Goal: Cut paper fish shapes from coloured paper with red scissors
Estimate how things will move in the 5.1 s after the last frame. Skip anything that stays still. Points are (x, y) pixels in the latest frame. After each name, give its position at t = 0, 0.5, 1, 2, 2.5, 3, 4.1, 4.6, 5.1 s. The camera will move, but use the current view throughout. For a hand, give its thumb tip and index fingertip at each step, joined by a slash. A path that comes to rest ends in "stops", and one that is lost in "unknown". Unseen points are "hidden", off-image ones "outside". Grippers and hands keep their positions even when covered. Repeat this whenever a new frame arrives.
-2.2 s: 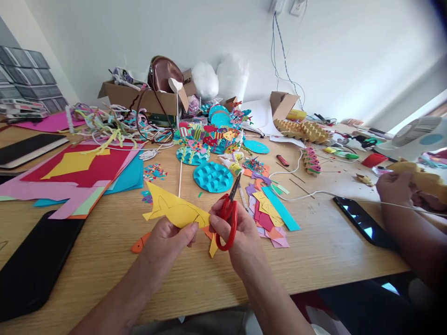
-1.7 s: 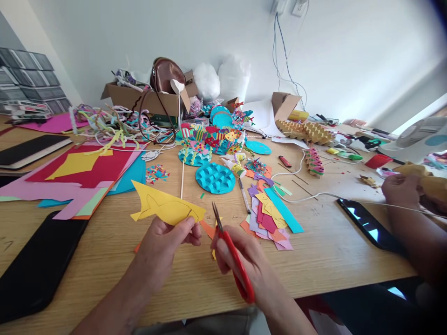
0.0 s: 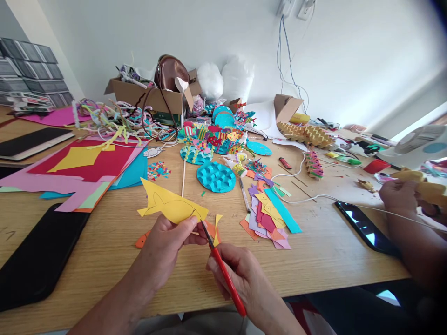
red-handled scissors: (219, 261) (221, 263) (221, 263) (225, 264) (230, 260) (246, 217) (232, 258) (233, 264) (232, 265)
yellow paper with fish outline: (171, 205) (173, 205) (173, 205) (179, 211) (184, 223) (189, 230) (192, 243) (189, 255) (188, 259)
left hand: (203, 218)/(206, 222) (205, 219)/(207, 224) (205, 220)/(207, 224) (199, 214)/(198, 219) (205, 220)/(203, 221) (211, 228)/(209, 223) (207, 224)/(204, 230) (210, 227)/(206, 235) (213, 227)/(209, 235)
right hand: (204, 257)/(217, 279) (205, 260)/(220, 281) (206, 262)/(219, 283) (210, 258)/(222, 281) (219, 248)/(216, 272) (223, 224)/(229, 216) (217, 249)/(222, 269) (219, 257)/(226, 280) (218, 259)/(226, 283)

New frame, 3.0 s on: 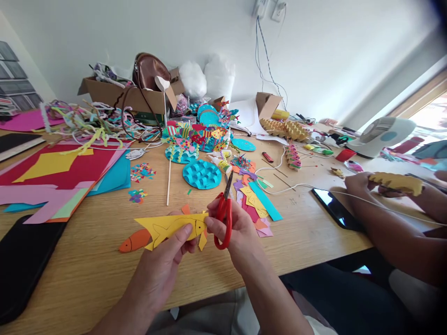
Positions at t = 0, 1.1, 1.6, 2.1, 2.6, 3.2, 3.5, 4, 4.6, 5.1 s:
red-handled scissors: (225, 209) (215, 249) (215, 255) (214, 256) (215, 256) (214, 257) (214, 259) (215, 261) stops
yellow paper with fish outline: (171, 227) (174, 240) (171, 251) (170, 255) (165, 261) (164, 263) (166, 266) (172, 267) stops
left hand: (194, 223)/(191, 219) (188, 219)/(185, 226) (191, 221)/(188, 230) (194, 222)/(190, 230) (197, 227)/(194, 235) (197, 229)/(194, 236) (200, 231)/(195, 238) (200, 230)/(196, 238) (200, 230)/(201, 238) (203, 232)/(199, 240)
right hand: (203, 217)/(210, 210) (200, 243)/(207, 261) (200, 249)/(209, 270) (200, 252)/(210, 274) (198, 257)/(213, 273) (200, 260)/(213, 276) (199, 256)/(210, 276) (201, 255)/(209, 276) (202, 253)/(213, 277) (203, 255)/(214, 276)

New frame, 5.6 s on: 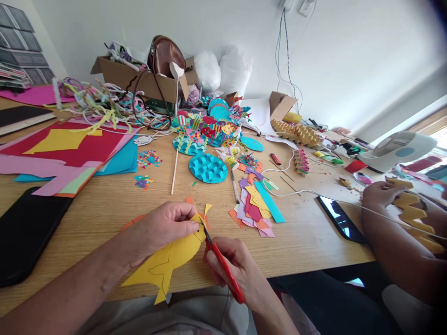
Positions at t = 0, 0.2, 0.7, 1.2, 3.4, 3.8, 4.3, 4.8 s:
red-handled scissors: (219, 257) (220, 258) (226, 251) (217, 243) (220, 257) stops
yellow paper with fish outline: (170, 256) (164, 256) (174, 236) (177, 209) stops
left hand: (206, 227)/(197, 234) (202, 228)/(191, 233) (192, 204)/(195, 217) (198, 220)/(195, 233) (202, 220)/(205, 222) (203, 220)/(207, 222) (201, 221)/(207, 223) (202, 221)/(208, 227)
right hand: (203, 252)/(216, 272) (203, 254)/(219, 272) (211, 243)/(221, 266) (206, 229)/(201, 253) (206, 245)/(216, 272) stops

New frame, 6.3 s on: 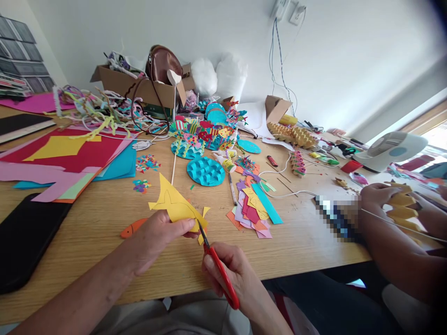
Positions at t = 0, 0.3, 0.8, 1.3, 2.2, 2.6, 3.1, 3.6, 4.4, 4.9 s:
red-handled scissors: (214, 259) (216, 261) (218, 262) (217, 262) (216, 264) (216, 264) (218, 264) stops
yellow paper with fish outline: (177, 207) (180, 210) (182, 211) (183, 212) (184, 214) (184, 214) (187, 217) (187, 216) (188, 216) (191, 217)
left hand: (197, 221)/(203, 227) (199, 227)/(206, 232) (202, 229)/(207, 234) (200, 231)/(205, 236) (202, 228)/(208, 237) (202, 229)/(206, 237) (205, 232)/(208, 240) (206, 232)/(209, 239) (202, 234)/(203, 242) (202, 233)/(204, 241)
right hand: (200, 253)/(213, 278) (203, 252)/(213, 280) (206, 252)/(217, 280) (202, 255)/(220, 282) (201, 255)/(215, 282) (202, 254)/(213, 280) (206, 253)/(214, 281) (207, 253)/(215, 281) (205, 256)/(218, 286) (202, 261)/(219, 286)

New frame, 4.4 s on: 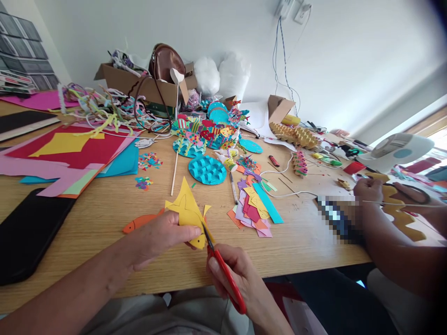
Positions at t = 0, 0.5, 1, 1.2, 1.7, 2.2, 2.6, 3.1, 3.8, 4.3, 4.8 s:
yellow paper with fish outline: (189, 212) (192, 213) (194, 215) (194, 214) (197, 214) (197, 215) (196, 216) stops
left hand: (203, 231)/(203, 239) (203, 230)/(205, 237) (206, 229)/(206, 238) (206, 229)/(208, 237) (211, 226)/(213, 233) (210, 226)/(208, 230) (207, 229)/(212, 235) (208, 228)/(213, 232) (211, 225)/(213, 233) stops

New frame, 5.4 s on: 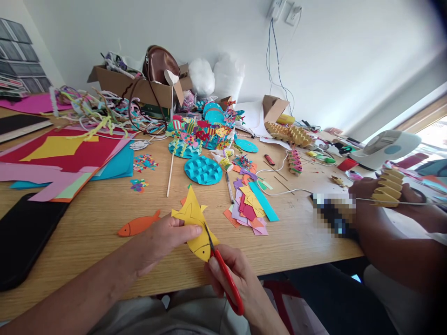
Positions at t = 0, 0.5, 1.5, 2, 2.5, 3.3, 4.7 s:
yellow paper with fish outline: (194, 222) (193, 223) (195, 229) (194, 230) (193, 232) (193, 238) (191, 240)
left hand: (206, 230)/(212, 237) (202, 233)/(212, 240) (203, 228)/(205, 240) (202, 227)/(207, 234) (201, 230)/(204, 240) (202, 238)/(212, 246) (198, 232)/(206, 238)
right hand: (206, 253)/(216, 281) (204, 254)/(216, 281) (206, 254)/(212, 282) (205, 253)/(213, 281) (205, 256)/(214, 284) (205, 260)/(215, 287) (201, 261)/(216, 287)

